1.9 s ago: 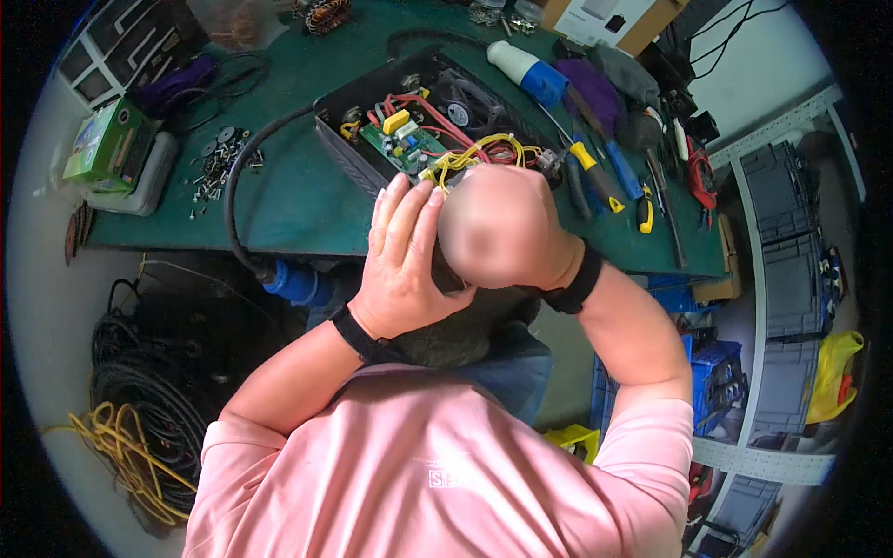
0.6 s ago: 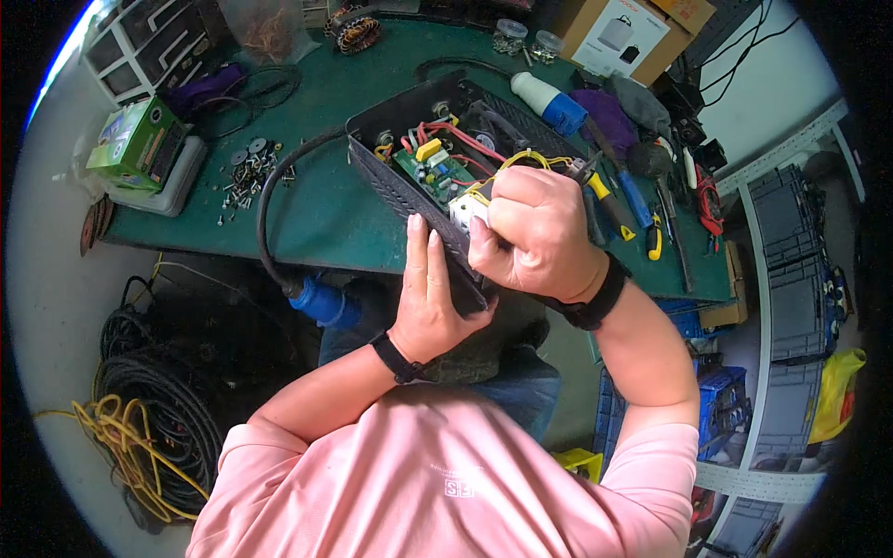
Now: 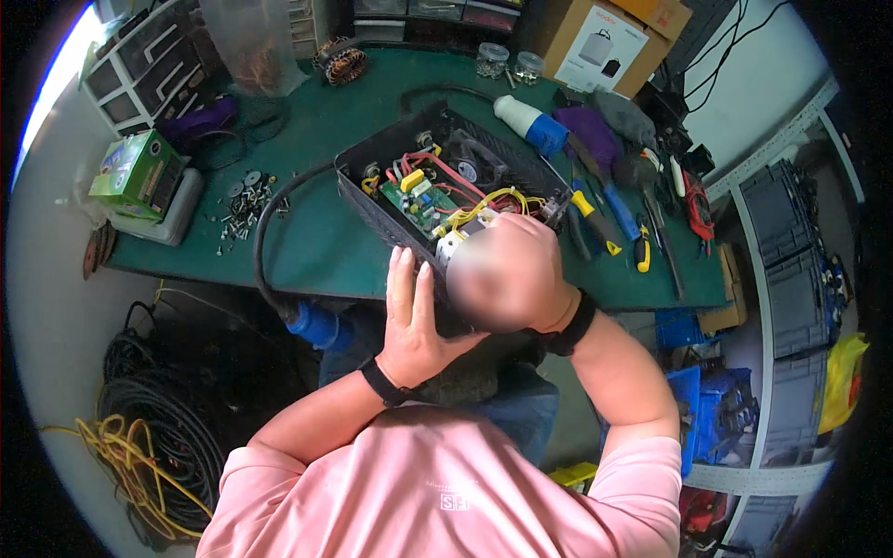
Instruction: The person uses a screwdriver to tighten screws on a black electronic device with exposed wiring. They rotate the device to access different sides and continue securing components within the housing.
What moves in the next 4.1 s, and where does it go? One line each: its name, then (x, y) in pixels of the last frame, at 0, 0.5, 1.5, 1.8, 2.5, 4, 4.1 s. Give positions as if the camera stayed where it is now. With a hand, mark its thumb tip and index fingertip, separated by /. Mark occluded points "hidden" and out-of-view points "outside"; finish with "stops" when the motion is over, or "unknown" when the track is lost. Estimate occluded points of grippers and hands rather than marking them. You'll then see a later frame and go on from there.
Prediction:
black electronic device with exposed wiring and plug cables: (446, 198) (447, 207) (455, 197) (455, 178) (449, 161) (459, 153) (460, 155)
left hand: (480, 325)/(426, 264) (397, 263)/(344, 197) (352, 165)/(356, 157) (352, 177)/(355, 174) (330, 128)/(332, 116) (385, 177)/(378, 156) (388, 183)/(380, 161)
right hand: (456, 272)/(497, 274) (538, 280)/(554, 273) (486, 300)/(495, 298) (515, 267)/(522, 259) (541, 212)/(554, 208) (517, 143)/(492, 165) (518, 143)/(492, 166)

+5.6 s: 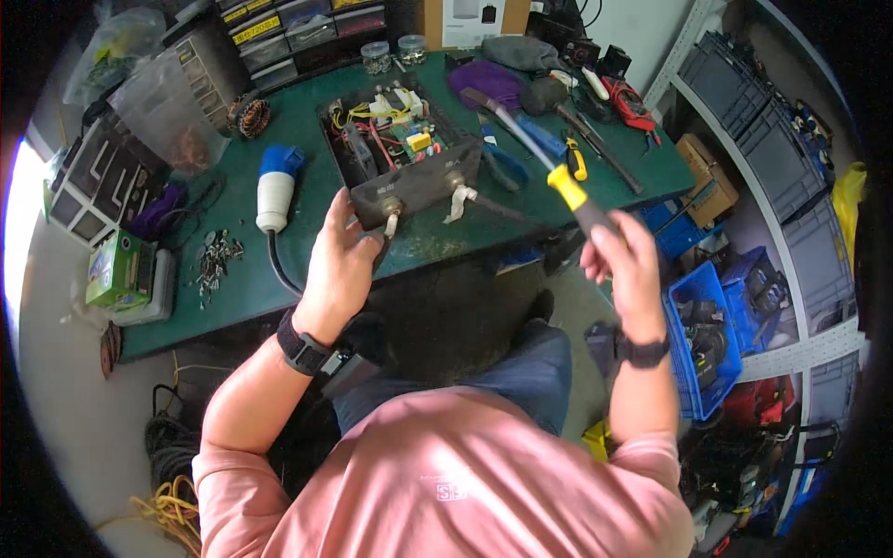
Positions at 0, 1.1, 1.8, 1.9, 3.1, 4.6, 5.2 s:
yellow and black screwdriver: (562, 181) (433, 275) (425, 278) (425, 278) (417, 288) (432, 259) (465, 281)
left hand: (375, 238)/(344, 189) (371, 225)/(354, 175) (370, 224)/(353, 176) (370, 225)/(353, 175) (338, 243)/(359, 190) (352, 222)/(347, 196) (359, 243)/(340, 216)
right hand: (592, 227)/(586, 230) (459, 318)/(465, 316) (448, 328)/(467, 309) (447, 329)/(467, 310) (448, 313)/(428, 311) (474, 288)/(491, 256) (488, 318)/(506, 279)

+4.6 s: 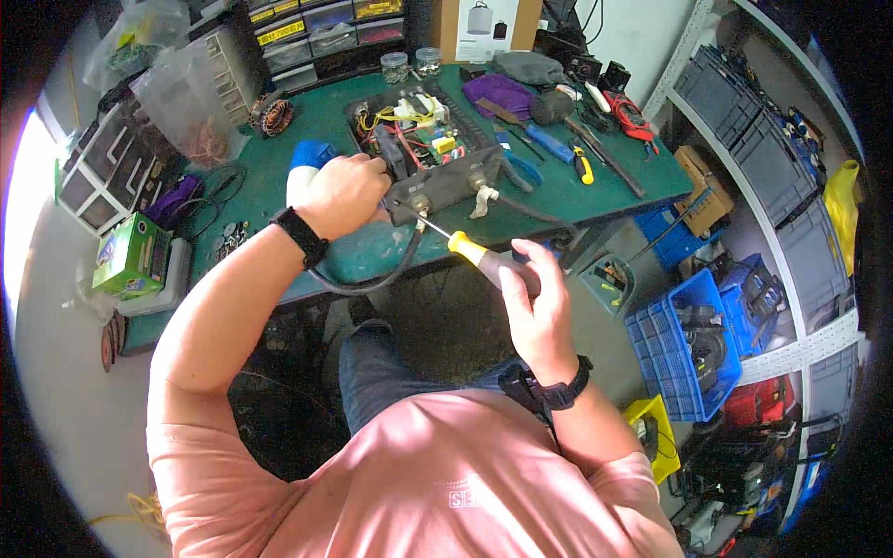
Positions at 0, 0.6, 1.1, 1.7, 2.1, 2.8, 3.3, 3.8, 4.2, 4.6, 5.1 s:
yellow and black screwdriver: (465, 246) (492, 264) (489, 265) (485, 271) (485, 273) (489, 268) (490, 266) (483, 272) (485, 271) (490, 263) (491, 262)
left hand: (379, 217)/(375, 192) (386, 236)/(369, 209) (395, 236)/(379, 205) (398, 236)/(390, 203) (402, 237)/(396, 199) (387, 215)/(403, 202) stops
right hand: (504, 272)/(517, 244) (515, 302)/(533, 264) (510, 300)/(530, 271) (517, 312)/(537, 279) (511, 318)/(538, 280) (526, 302)/(542, 275) (522, 309)/(545, 275) (508, 316)/(536, 278) (506, 314)/(540, 279) (514, 309)/(546, 273) (527, 303)/(553, 265)

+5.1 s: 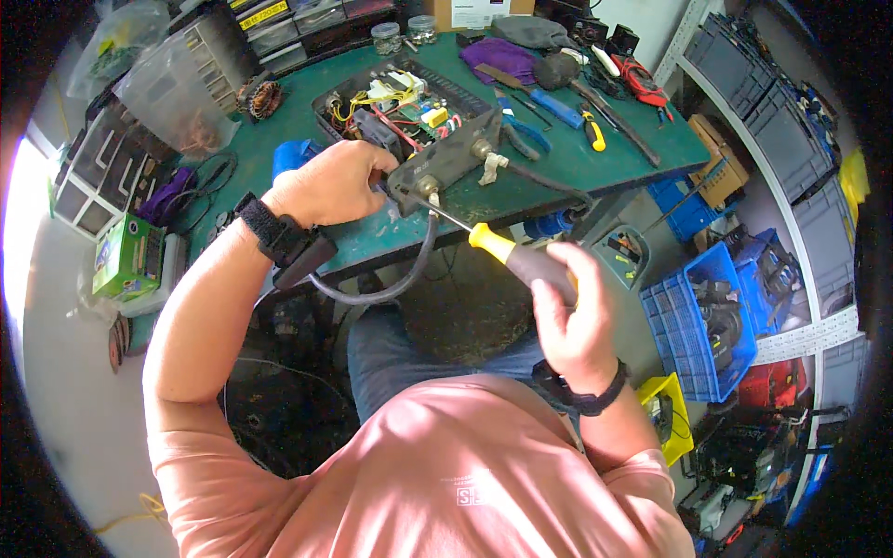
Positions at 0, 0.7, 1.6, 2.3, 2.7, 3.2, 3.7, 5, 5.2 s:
yellow and black screwdriver: (488, 240) (484, 245) (485, 256) (486, 250) (486, 252) stops
left hand: (377, 196)/(395, 177) (383, 192)/(402, 161) (403, 200)/(401, 194) stops
right hand: (530, 286)/(558, 243) (522, 288)/(558, 241) (509, 294)/(541, 250) (519, 290)/(543, 249) (523, 293)/(551, 248) (509, 300)/(545, 248) (516, 297)/(548, 254) (510, 304)/(543, 270) (509, 306)/(545, 262)

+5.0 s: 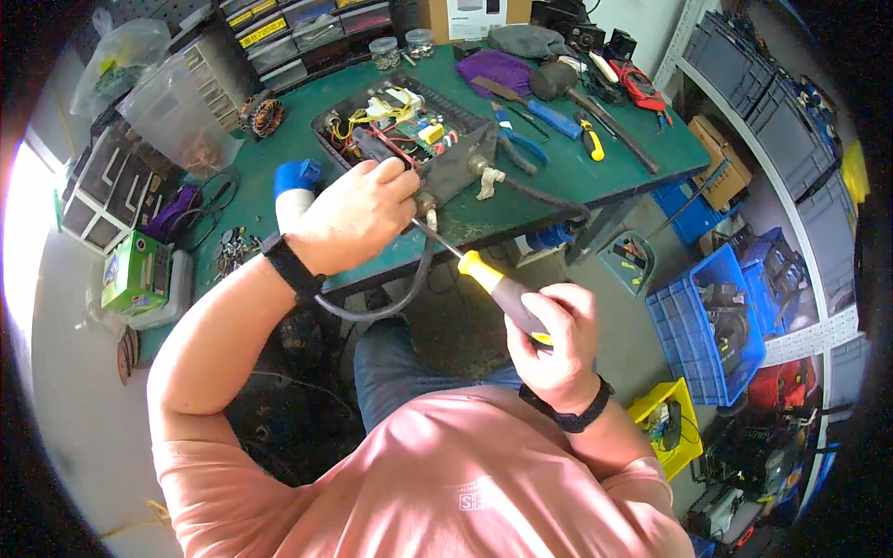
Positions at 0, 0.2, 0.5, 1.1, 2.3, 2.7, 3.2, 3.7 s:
right hand: (506, 318)/(535, 286) (505, 321)/(539, 276) (505, 320)/(532, 284) (503, 319)/(546, 264) (507, 314)/(536, 274) (504, 313)/(540, 274) (506, 315)/(538, 272) (525, 318)/(546, 302)

